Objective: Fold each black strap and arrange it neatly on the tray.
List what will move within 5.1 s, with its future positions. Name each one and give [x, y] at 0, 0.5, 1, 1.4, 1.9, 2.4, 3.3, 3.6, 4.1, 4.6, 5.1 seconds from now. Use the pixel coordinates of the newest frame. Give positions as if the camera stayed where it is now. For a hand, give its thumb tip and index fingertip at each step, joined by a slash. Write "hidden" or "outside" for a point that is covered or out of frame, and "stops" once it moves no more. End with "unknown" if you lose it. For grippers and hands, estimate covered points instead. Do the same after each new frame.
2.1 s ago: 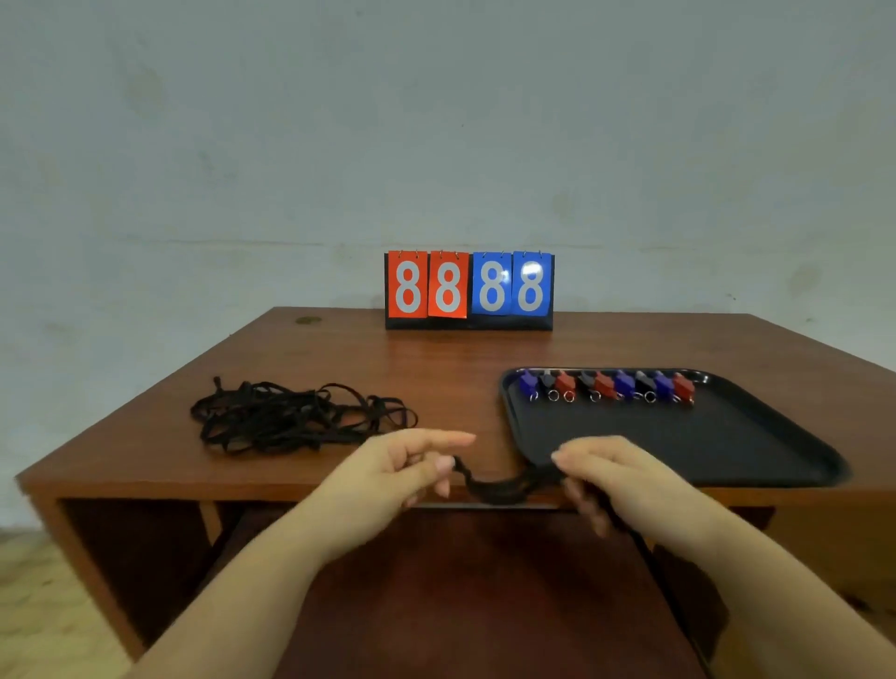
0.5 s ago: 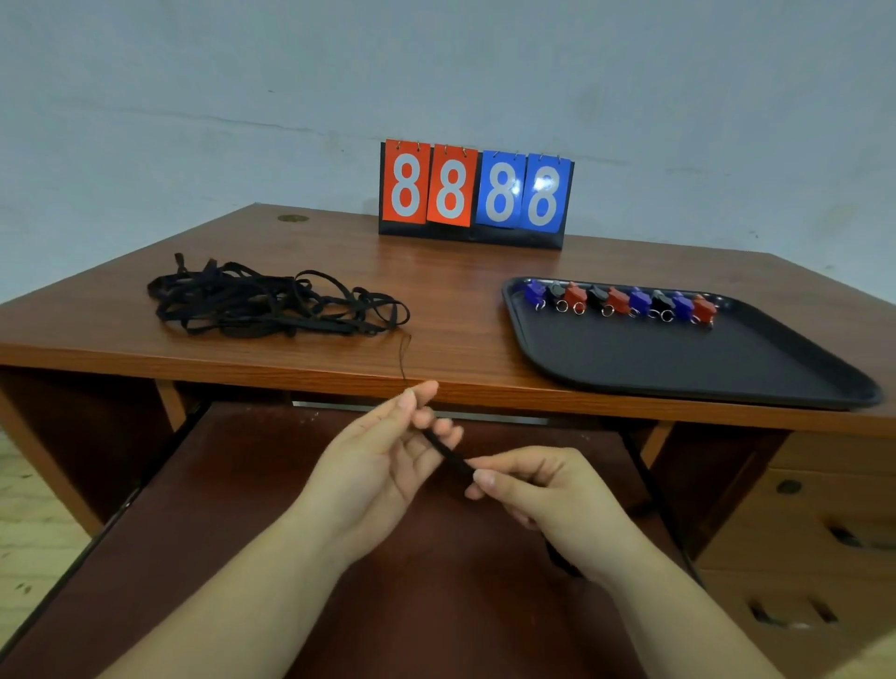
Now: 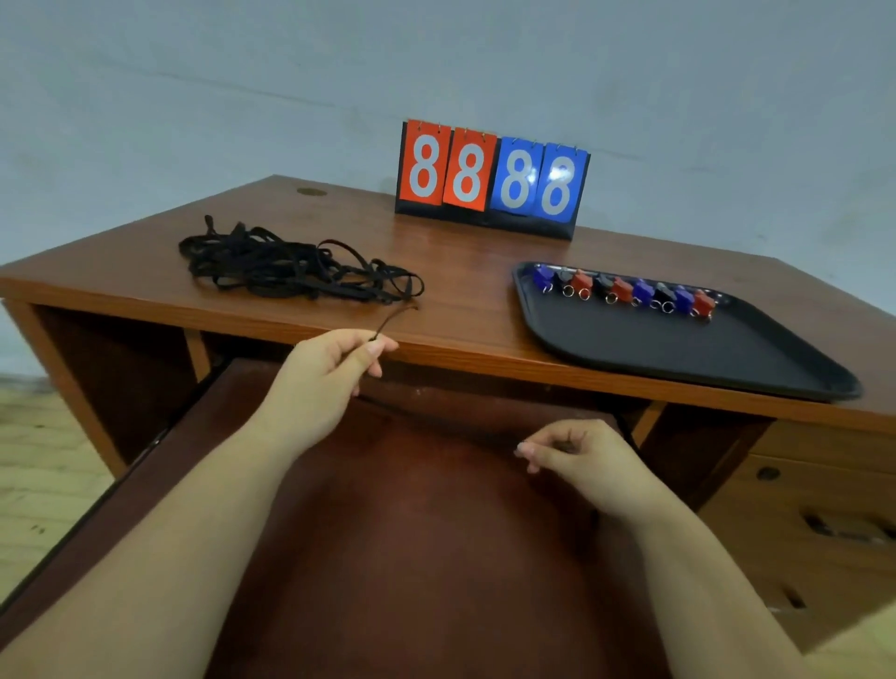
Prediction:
black lanyard strap: [455, 427] [470, 424] [448, 424] [467, 426] [456, 480] [466, 496] [524, 513] [481, 408] [494, 387] [589, 297] [608, 288]
left hand: [373, 336]/[398, 346] [460, 393]/[482, 397] [413, 377]/[436, 388] [407, 385]/[427, 394] [486, 418]/[494, 400] [497, 447]/[501, 405] [459, 410]/[462, 394] [410, 379]/[412, 364] [401, 373]/[405, 359] [496, 300]/[495, 291] [544, 286]/[542, 279]
right hand: [517, 446]/[523, 467] [477, 424]/[472, 425] [498, 440]/[489, 434] [536, 431]/[531, 430] [502, 428]/[511, 401] [487, 420]/[496, 427] [482, 449]/[483, 422] [521, 432]/[513, 415] [588, 401]/[581, 386] [684, 304]/[678, 291] [671, 302]/[674, 295]

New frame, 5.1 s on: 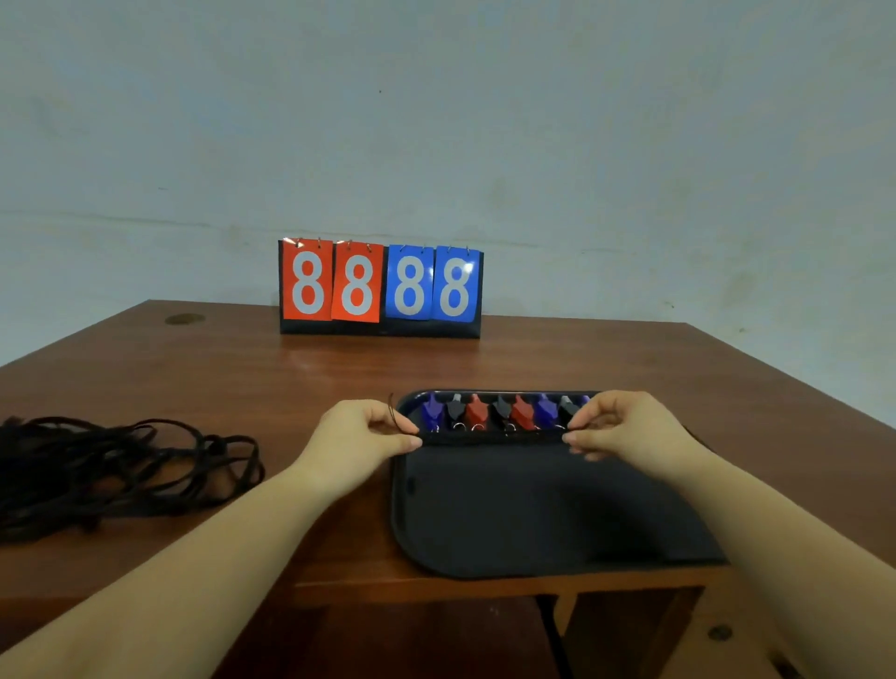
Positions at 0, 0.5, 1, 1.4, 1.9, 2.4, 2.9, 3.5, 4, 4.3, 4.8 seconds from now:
black lanyard strap: [493, 438] [492, 443] [495, 457] stops
black lanyard strap: hidden hidden [227, 479] [204, 475] [198, 479] [240, 487] [181, 515] [280, 446] [208, 602] [267, 572] [258, 577]
left hand: [419, 442]/[415, 435] [426, 440]/[423, 434] [223, 442]/[236, 435] [196, 498]/[216, 485] [138, 501]/[166, 478] [307, 392]/[318, 416] [288, 385]/[290, 430] [242, 419]/[222, 467] [264, 399]/[257, 446] [242, 455]/[261, 459] [257, 446]/[271, 433]
right hand: [569, 440]/[571, 430] [556, 443]/[552, 432] [347, 470]/[351, 449] [241, 467]/[252, 468] [316, 401]/[323, 407] [345, 345]/[347, 346] [280, 379]/[278, 380] [375, 415]/[391, 467] [267, 424]/[255, 459] [341, 425]/[329, 473] [296, 413]/[311, 432]

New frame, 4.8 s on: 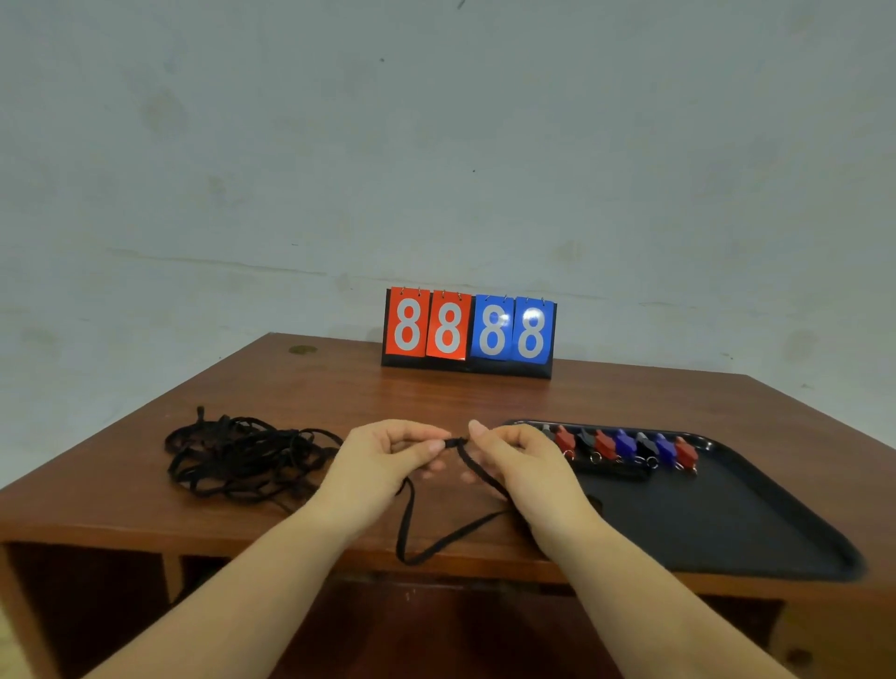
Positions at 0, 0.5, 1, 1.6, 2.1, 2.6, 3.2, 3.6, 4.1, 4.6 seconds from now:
black lanyard strap: [448, 535] [488, 505] [508, 521] [464, 517] [441, 625] [449, 652] [470, 640] [483, 620] [522, 652] outside
left hand: [439, 444]/[449, 435] [469, 424]/[484, 418] [439, 396]/[460, 396] [329, 431]/[349, 433] [262, 555]/[285, 562] [446, 595]/[464, 617] [438, 613]/[454, 637] [431, 621]/[447, 649] [485, 678]/outside outside/[507, 647]
right hand: [471, 421]/[470, 438] [487, 424]/[478, 413] [479, 440]/[462, 437] [520, 557]/[522, 596] outside [500, 659]/[497, 678] [506, 670]/[503, 669] [540, 643]/[535, 622] [569, 620]/[571, 587] outside/[504, 645]

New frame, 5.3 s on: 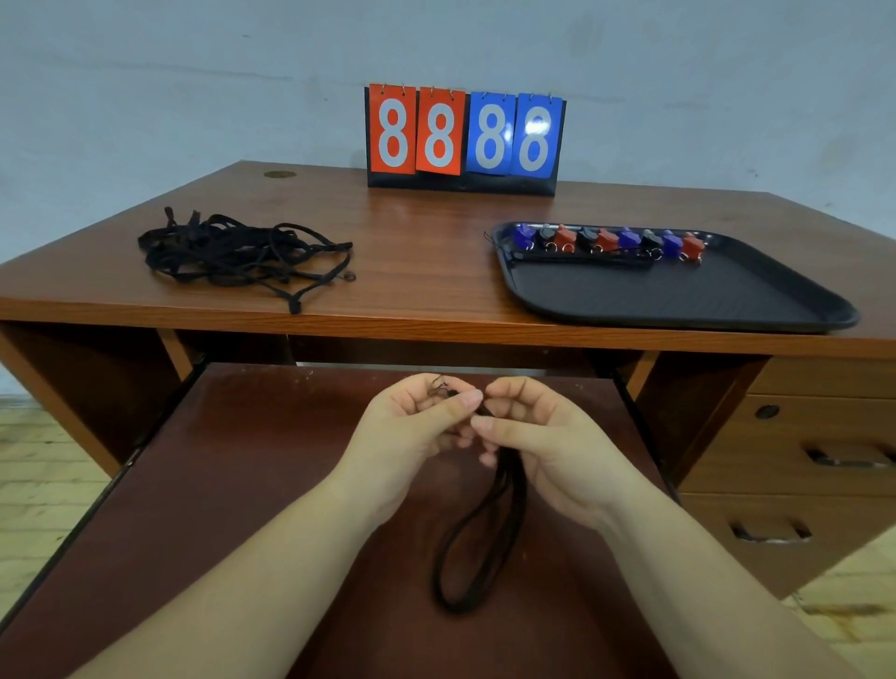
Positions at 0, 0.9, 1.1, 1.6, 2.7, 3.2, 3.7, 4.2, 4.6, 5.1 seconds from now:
black lanyard strap: [497, 511] [561, 256] [593, 233] [599, 247] [587, 263] stops
black lanyard strap: hidden hidden hidden hidden [316, 275] [321, 274] [338, 264] [353, 245] [459, 210] [459, 195]
left hand: [477, 400]/[482, 398] [461, 262]/[454, 253] [493, 247]/[489, 240] [533, 255]/[531, 244] [342, 232]/[346, 229] [332, 279]/[328, 269] [342, 258]/[342, 264] [334, 203]/[337, 180] [440, 208]/[449, 239] [444, 195]/[443, 232]
right hand: [473, 427]/[479, 396] [650, 279]/[642, 262] [671, 251]/[665, 238] [654, 267]/[654, 256] [467, 242]/[470, 233] [338, 278]/[338, 264] [359, 268]/[367, 272] [440, 221]/[446, 229] [518, 207]/[516, 198] [481, 188]/[483, 234]

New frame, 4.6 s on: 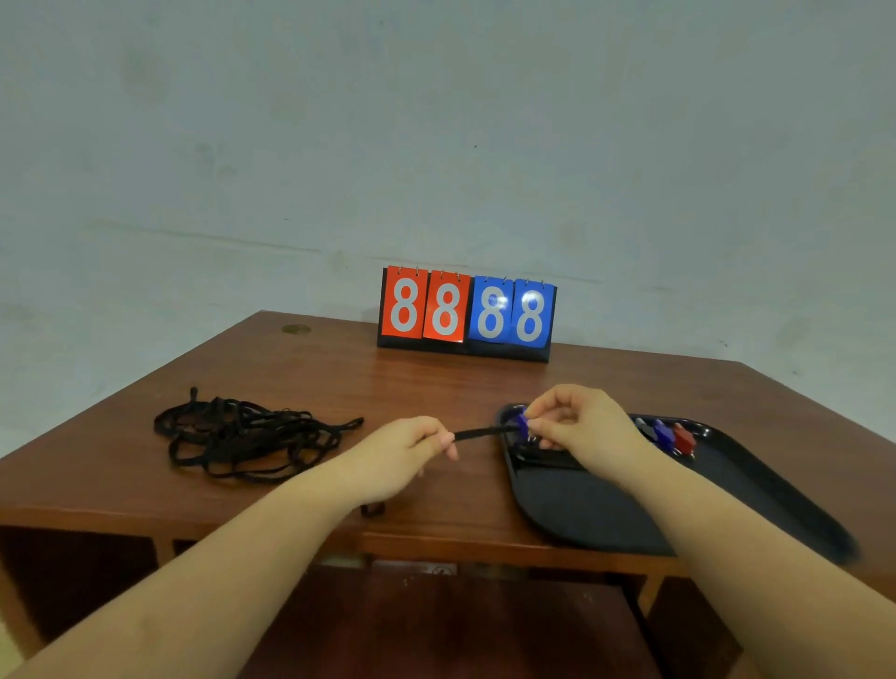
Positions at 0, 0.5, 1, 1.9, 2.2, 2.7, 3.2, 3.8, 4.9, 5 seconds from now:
black lanyard strap: [473, 434] [476, 433] [481, 472] outside outside outside outside [477, 648] [477, 622] [481, 621]
left hand: [455, 427]/[462, 454] [461, 423]/[458, 458] [415, 463]/[411, 511] [455, 621]/[468, 623] [453, 641]/[464, 611] [498, 663]/[515, 644] [467, 610]/[475, 595] [369, 537]/[389, 542] [401, 572]/[407, 582] [409, 578]/[414, 591]
right hand: [526, 425]/[524, 417] [494, 418]/[496, 461] [609, 437]/[608, 475] [512, 617]/[504, 616] [515, 627]/[519, 609] [492, 648]/[512, 632] [467, 658]/[457, 613] [544, 646]/[543, 653] [560, 623]/[554, 620] [563, 615]/[560, 618]

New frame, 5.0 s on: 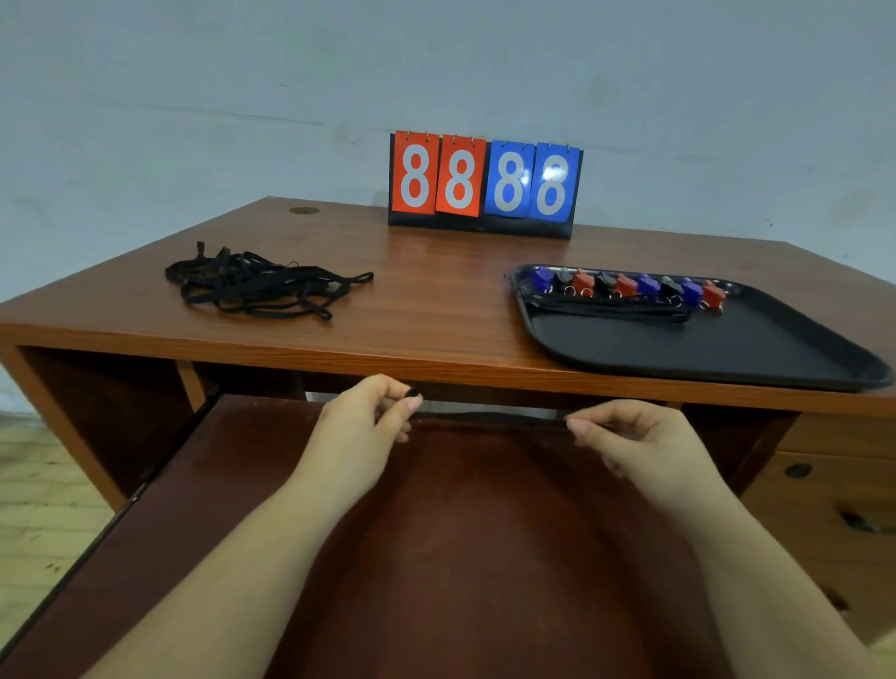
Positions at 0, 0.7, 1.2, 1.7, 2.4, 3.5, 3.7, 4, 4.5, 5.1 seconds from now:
black lanyard strap: [487, 420] [493, 489] [510, 494] [514, 498] [526, 439] [608, 289] [638, 268] [631, 293] [623, 304] [662, 296]
left hand: [418, 392]/[423, 400] [492, 418]/[499, 405] [506, 442]/[508, 405] [502, 442]/[509, 424] [471, 411]/[465, 408] [498, 289]/[492, 295] [539, 265]/[527, 271] [558, 296]/[546, 298] [550, 309]/[534, 296] [360, 274]/[361, 267]
right hand: [570, 423]/[567, 423] [529, 415]/[505, 393] [511, 437]/[500, 418] [504, 455]/[502, 425] [533, 442]/[524, 428] [684, 317]/[682, 304] [704, 290]/[704, 280] [688, 317]/[686, 308] [676, 326]/[675, 312] [493, 288]/[492, 277]

